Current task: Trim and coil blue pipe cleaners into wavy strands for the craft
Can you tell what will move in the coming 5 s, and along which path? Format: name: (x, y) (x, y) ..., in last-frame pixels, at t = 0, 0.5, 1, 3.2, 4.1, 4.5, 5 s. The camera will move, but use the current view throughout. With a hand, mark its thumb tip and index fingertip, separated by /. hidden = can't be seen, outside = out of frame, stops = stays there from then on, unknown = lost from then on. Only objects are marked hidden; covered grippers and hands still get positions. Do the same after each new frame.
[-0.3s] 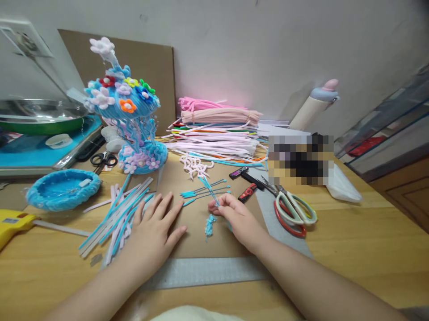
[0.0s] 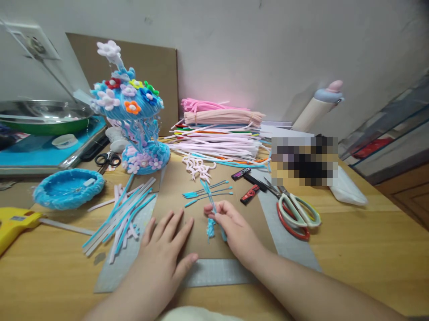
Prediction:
red and black lighter: (250, 194) (250, 194) (250, 194) (250, 194) (250, 194) (250, 194) (243, 200)
trimmed blue pipe cleaner: (214, 207) (246, 185) (237, 189) (215, 199) (200, 217) (201, 219) (205, 211)
trimmed blue pipe cleaner: (215, 207) (248, 185) (239, 189) (216, 200) (200, 219) (202, 222) (194, 227)
clump of blue fluff: (210, 227) (203, 232) (189, 223) hidden hidden hidden hidden
left hand: (191, 250)/(194, 221) (228, 282)/(235, 239) (205, 264)/(200, 223) unknown
right hand: (212, 213)/(214, 216) (244, 191)/(243, 187) (236, 194)/(234, 193) (225, 208)/(226, 209) (215, 221)/(214, 223) (213, 215)/(214, 218) (251, 198)/(240, 200)

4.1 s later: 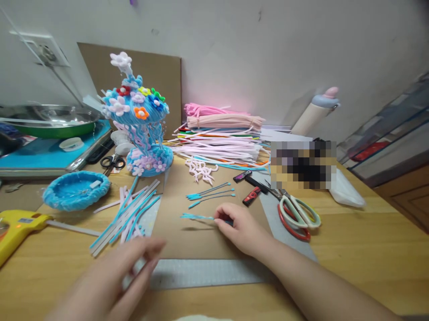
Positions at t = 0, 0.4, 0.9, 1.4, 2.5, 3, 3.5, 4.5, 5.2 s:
red and black lighter: (251, 196) (251, 196) (246, 201) (219, 208) (219, 227) (222, 217) (219, 216) (208, 215) (211, 212)
trimmed blue pipe cleaner: (205, 218) (206, 220) (210, 212) (205, 192) (231, 210) (229, 208) (225, 207) (212, 199) (213, 199)
right hand: (219, 222)/(219, 224) (218, 216)/(218, 219) (253, 200)/(243, 202) (214, 203)/(212, 218) (198, 241)/(202, 232) (205, 227)/(204, 227) (203, 227)/(202, 230) (207, 216)/(217, 229) (210, 217)/(216, 228)

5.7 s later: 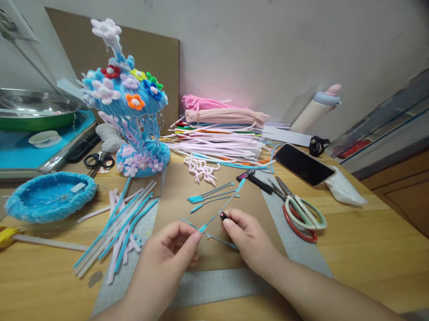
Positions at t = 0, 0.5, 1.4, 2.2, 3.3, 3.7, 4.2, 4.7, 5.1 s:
red and black lighter: (225, 218) (224, 220) (239, 201) (240, 198) (243, 195) stops
trimmed blue pipe cleaner: (223, 206) (222, 206) (222, 207) (222, 207) (225, 211) (221, 207) (220, 207) (221, 207) (213, 199)
right hand: (222, 219)/(230, 233) (221, 220)/(228, 233) (237, 200)/(237, 213) (238, 197)/(237, 210) (240, 195)/(240, 207) stops

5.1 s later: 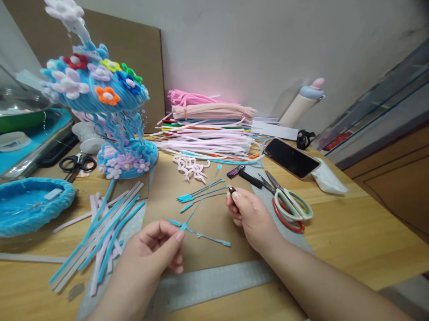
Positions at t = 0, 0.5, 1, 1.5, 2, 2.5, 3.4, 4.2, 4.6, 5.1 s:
red and black lighter: (233, 192) (232, 195) (234, 192) (233, 194) (232, 193) (260, 191) (269, 189) (232, 212) (233, 222) (221, 228)
trimmed blue pipe cleaner: (201, 199) (207, 208) (207, 208) (207, 209) (207, 209) (210, 210) (212, 203) stops
trimmed blue pipe cleaner: (199, 235) (199, 235) (199, 235) (199, 235) (199, 235) (199, 235) (204, 250) (204, 203) (224, 214) (216, 206)
left hand: (187, 229)/(180, 241) (182, 241)/(179, 253) (183, 242)/(178, 256) (183, 242)/(179, 256) (184, 243)/(180, 256) (177, 229)/(177, 230) (185, 238)/(190, 237) (191, 226)/(183, 236) (204, 240)/(194, 243) (191, 229)/(182, 236)
right hand: (230, 192)/(230, 206) (229, 194)/(229, 207) (231, 194)/(229, 205) (231, 194)/(231, 208) (231, 193)/(230, 207) (263, 178)/(252, 191) (277, 175)/(261, 188) (217, 214)/(218, 211) (211, 225)/(211, 227) (209, 226)/(215, 229)

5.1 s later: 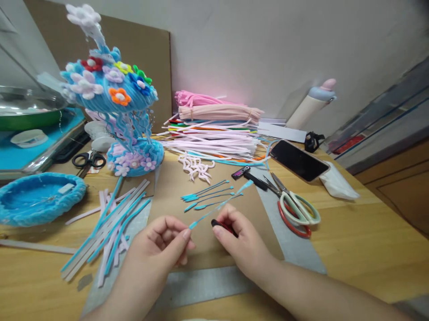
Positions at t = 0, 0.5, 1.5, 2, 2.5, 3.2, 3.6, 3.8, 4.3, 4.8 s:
red and black lighter: (225, 228) (223, 229) (225, 215) (227, 210) (228, 210) (240, 199) (243, 196) (244, 196) (246, 194) (247, 194)
right hand: (213, 226)/(219, 229) (214, 228)/(218, 231) (223, 216)/(226, 221) (225, 212)/(229, 217) (227, 210)/(231, 215) (238, 200)/(239, 205) (241, 198)/(242, 203) (241, 197)/(242, 202) stops

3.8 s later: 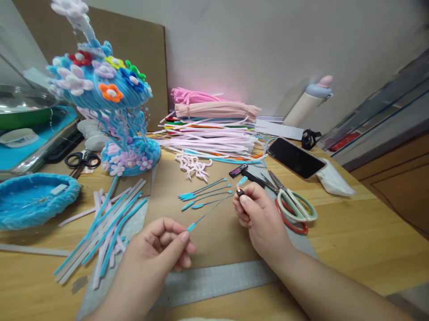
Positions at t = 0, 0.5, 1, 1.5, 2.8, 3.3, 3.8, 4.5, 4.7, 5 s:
red and black lighter: (241, 194) (243, 193) (244, 192) (245, 193) (243, 194) (243, 191) (234, 199) (219, 225) stops
trimmed blue pipe cleaner: (217, 205) (217, 205) (218, 204) (217, 204) (209, 199) (213, 202) stops
left hand: (195, 232)/(185, 237) (194, 231)/(184, 236) (194, 231)/(184, 236) (194, 232)/(184, 237) (179, 234)/(176, 234) (181, 237)/(181, 237) (180, 237)/(180, 238) (184, 238)/(185, 239) (185, 238)/(186, 240) (182, 238)/(181, 237)
right hand: (238, 196)/(239, 200) (240, 195)/(240, 199) (240, 194)/(241, 198) (244, 191)/(243, 199) (240, 192)/(243, 200) (239, 193)/(242, 199) (232, 200)/(235, 205) (209, 227)/(217, 229) (208, 229)/(216, 231) (210, 224)/(217, 229)

